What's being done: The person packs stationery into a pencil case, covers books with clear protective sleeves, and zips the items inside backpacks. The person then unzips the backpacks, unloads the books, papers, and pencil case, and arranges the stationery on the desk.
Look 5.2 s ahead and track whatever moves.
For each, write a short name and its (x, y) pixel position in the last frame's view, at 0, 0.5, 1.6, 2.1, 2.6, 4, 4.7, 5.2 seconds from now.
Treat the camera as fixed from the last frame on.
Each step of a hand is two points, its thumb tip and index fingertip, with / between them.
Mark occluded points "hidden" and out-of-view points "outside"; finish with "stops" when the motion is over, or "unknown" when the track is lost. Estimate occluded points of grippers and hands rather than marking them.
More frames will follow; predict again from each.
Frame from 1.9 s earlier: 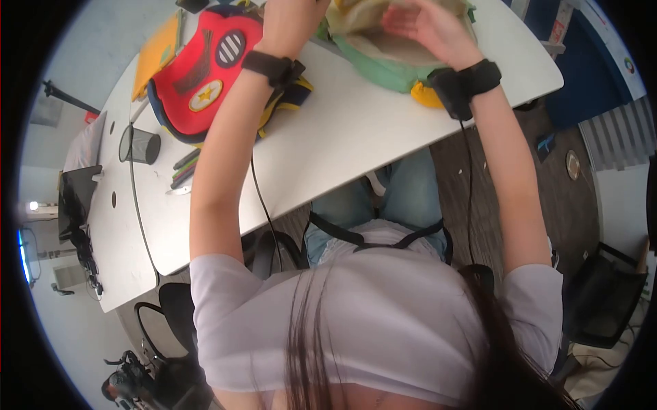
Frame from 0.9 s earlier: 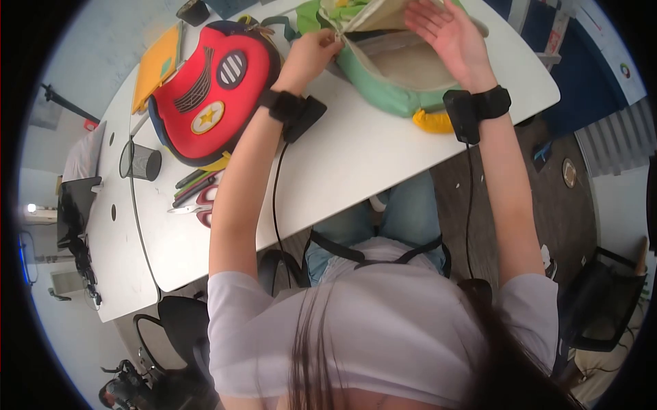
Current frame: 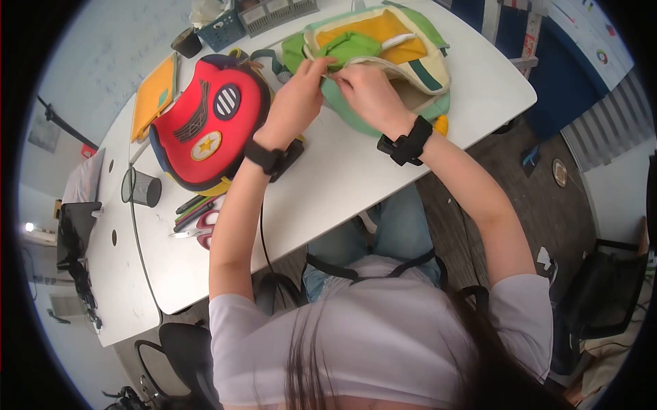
green and yellow backpack: (378, 56) (371, 67) (367, 67) (366, 67) (362, 70) (350, 68) (353, 64) (364, 73)
left hand: (322, 81)/(326, 71) (321, 87)/(322, 81) (380, 107)/(380, 101) (393, 111)/(386, 105) (377, 125)/(380, 119) (265, 187)/(265, 172) (262, 187)/(265, 171) (260, 181)/(258, 169)
right hand: (339, 84)/(339, 84) (402, 100)/(404, 102) (436, 100)/(441, 100) (436, 109)/(441, 108) (431, 54)/(437, 52) (323, 119)/(324, 117) (328, 120)/(319, 113) (323, 119)/(325, 112)

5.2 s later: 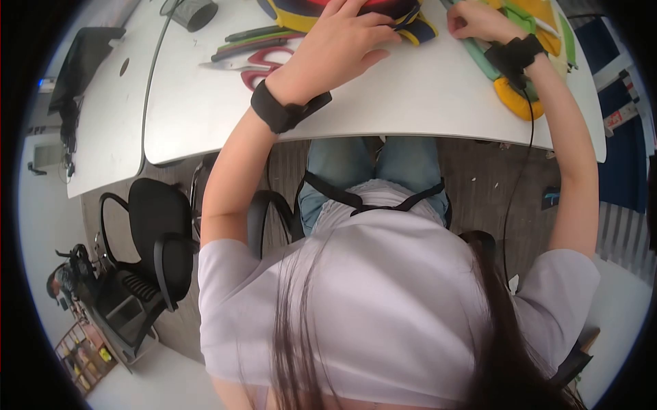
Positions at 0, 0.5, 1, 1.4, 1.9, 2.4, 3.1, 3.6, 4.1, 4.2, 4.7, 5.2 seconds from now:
green and yellow backpack: (524, 31) (526, 63) (523, 71) (525, 84) (539, 60) stops
left hand: (387, 41)/(394, 27) (451, 32)/(452, 26) (452, 29)/(448, 26) (449, 25)/(442, 24) (439, 61)/(439, 55) (433, 61)/(430, 56) (418, 66)/(421, 57) (422, 66)/(426, 57) (417, 62)/(419, 56) (421, 61)/(421, 54) (426, 58)/(423, 52) (173, 46)/(174, 48)
right hand: (458, 35)/(460, 31) (486, 41)/(483, 32) (494, 57)/(490, 29) (506, 62)/(506, 51) (478, 65)/(485, 57) (486, 71)/(487, 64) (444, 67)/(441, 61) (436, 67)/(434, 58) (437, 65)/(436, 60) (437, 65)/(437, 61) (441, 64)/(439, 62) (431, 18)/(426, 17)

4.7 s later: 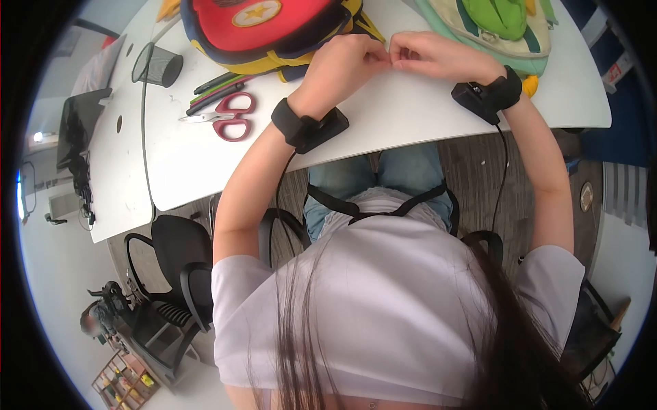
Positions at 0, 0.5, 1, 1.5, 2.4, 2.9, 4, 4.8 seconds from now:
black marker pen: (215, 83) (215, 83) (215, 83) (215, 83) (187, 76) (191, 72) (156, 56) (143, 57)
black marker pen: (215, 98) (215, 98) (215, 98) (215, 98) (215, 100) (195, 56) (158, 26) (147, 55)
green and red pencils: (220, 89) (220, 89) (220, 89) (220, 89) (220, 89) (220, 89) (80, 119) (120, 69)
left hand: (385, 63)/(382, 57) (155, 105)/(157, 105) (171, 98)/(169, 110) (167, 98)/(162, 93) (195, 112)/(193, 106) (180, 99)/(169, 85) (77, 105)/(97, 82) (141, 57)/(145, 53)
right hand: (403, 65)/(402, 63) (372, 23)/(368, 23) (371, 19)/(365, 17) (299, 41)/(298, 36) (197, 75)/(200, 70) (198, 79)/(210, 69) (142, 36)/(162, 48) (144, 67)/(149, 60)

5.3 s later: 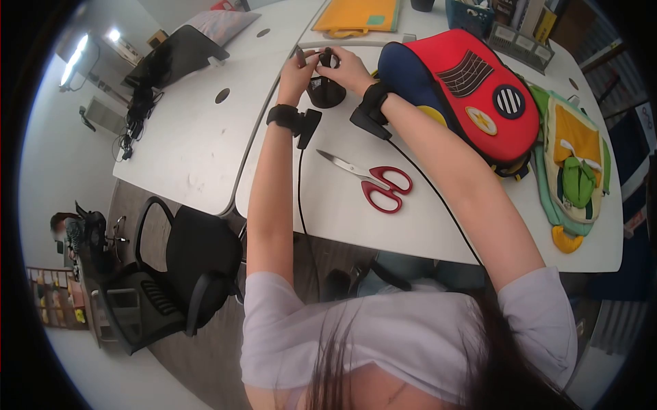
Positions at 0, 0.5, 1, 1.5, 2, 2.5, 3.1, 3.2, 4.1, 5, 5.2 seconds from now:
red car-shaped backpack: (467, 94) (467, 94) (467, 94) (467, 94) (467, 94) (469, 100) (468, 100) (467, 99) (448, 90) (473, 96) (479, 103)
red-handled scissors: (372, 180) (372, 180) (364, 162) (388, 157) (380, 101) (325, 48) (335, 56) (336, 50) stops
green and red pencils: (303, 59) (330, 79) (330, 79) (330, 79) hidden hidden hidden hidden hidden hidden hidden
left hand: (317, 56)/(315, 54) (327, 73)/(287, 48) (324, 90)/(304, 73) (350, 129)/(379, 115) (365, 95)/(374, 84) (330, 52)/(321, 49) (338, 80)/(326, 62) (336, 76)/(323, 58) (382, 82)/(362, 59) (488, 139)/(494, 121) (493, 146)/(516, 128)
right hand: (315, 70)/(322, 52) (358, 135)/(360, 118) (372, 165)/(373, 153) (373, 125)/(371, 127) (384, 74)/(367, 82) (443, 141)/(438, 94) (474, 168)/(467, 114) (478, 169)/(471, 116) (410, 133)/(423, 97) (556, 160)/(556, 146) (554, 162)/(535, 162)

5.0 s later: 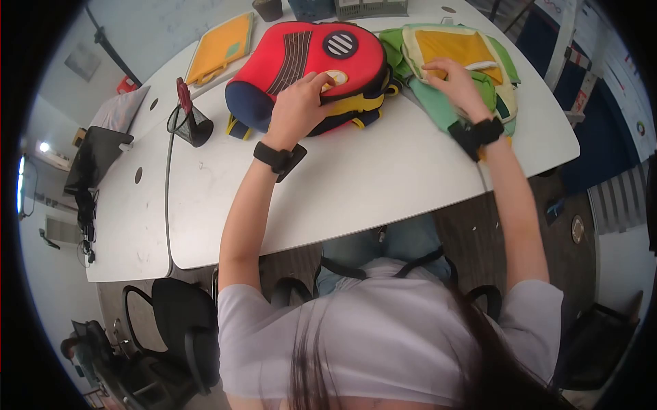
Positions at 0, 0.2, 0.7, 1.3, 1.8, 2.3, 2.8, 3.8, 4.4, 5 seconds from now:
green and yellow backpack: (462, 72) (460, 78) (463, 71) (391, 24) (363, 22) (360, 23) (325, 22) (338, 22) (331, 30) (365, 20)
red car-shaped backpack: (308, 74) (308, 78) (301, 67) (294, 27) (294, 26) (294, 31) (262, 38) (270, 35) (257, 43) (304, 28)
left hand: (332, 103)/(330, 85) (333, 107)/(342, 78) (291, 74)/(286, 60) (255, 6)/(256, 7) (251, 4)/(255, 6) (301, 35)/(266, 26) (266, 61)/(255, 59) (285, 83)/(281, 72) (277, 84)/(264, 71) (302, 78)/(303, 72)
right hand: (430, 82)/(426, 69) (419, 84)/(408, 96) (433, 71)/(423, 79) (400, 10)/(407, 3) (360, 24)/(373, 7) (356, 44)/(373, 25) (336, 48)/(353, 28) (368, 51)/(366, 50) (366, 67)/(367, 54) (382, 57)/(379, 42)

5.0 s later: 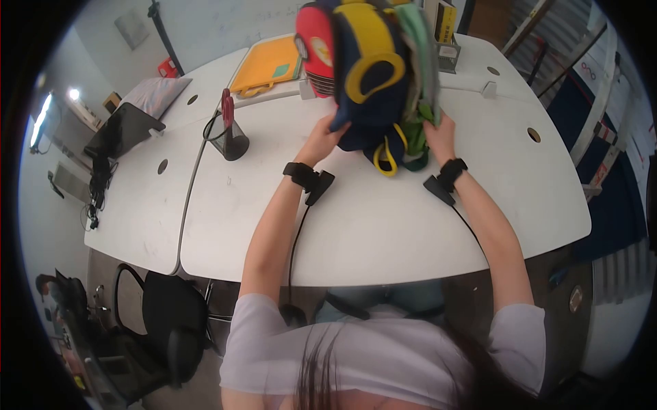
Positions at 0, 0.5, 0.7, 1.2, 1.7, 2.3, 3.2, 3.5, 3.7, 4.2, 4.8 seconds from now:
green and yellow backpack: (419, 77) (399, 78) (387, 79) (391, 77) (390, 81) (387, 75) (408, 72) (392, 82) stops
red car-shaped backpack: (359, 72) (323, 68) (313, 72) (318, 74) (311, 78) (312, 80) (328, 72) (311, 77) (311, 78) stops
left hand: (349, 124)/(350, 117) (311, 109)/(309, 103) (313, 116)/(310, 110) (328, 133)/(327, 131) (331, 153)/(325, 134) (332, 155)/(328, 133) (329, 131)/(320, 115) (330, 145)/(323, 128) (327, 144)/(321, 128) (320, 150)/(317, 130) (319, 149)/(315, 128)
right hand: (427, 119)/(427, 102) (417, 112)/(415, 96) (408, 116)/(410, 96) (412, 119)/(420, 103) (432, 119)/(427, 115) (412, 135)/(419, 120) (430, 119)/(421, 114) (420, 125)/(419, 118) stops

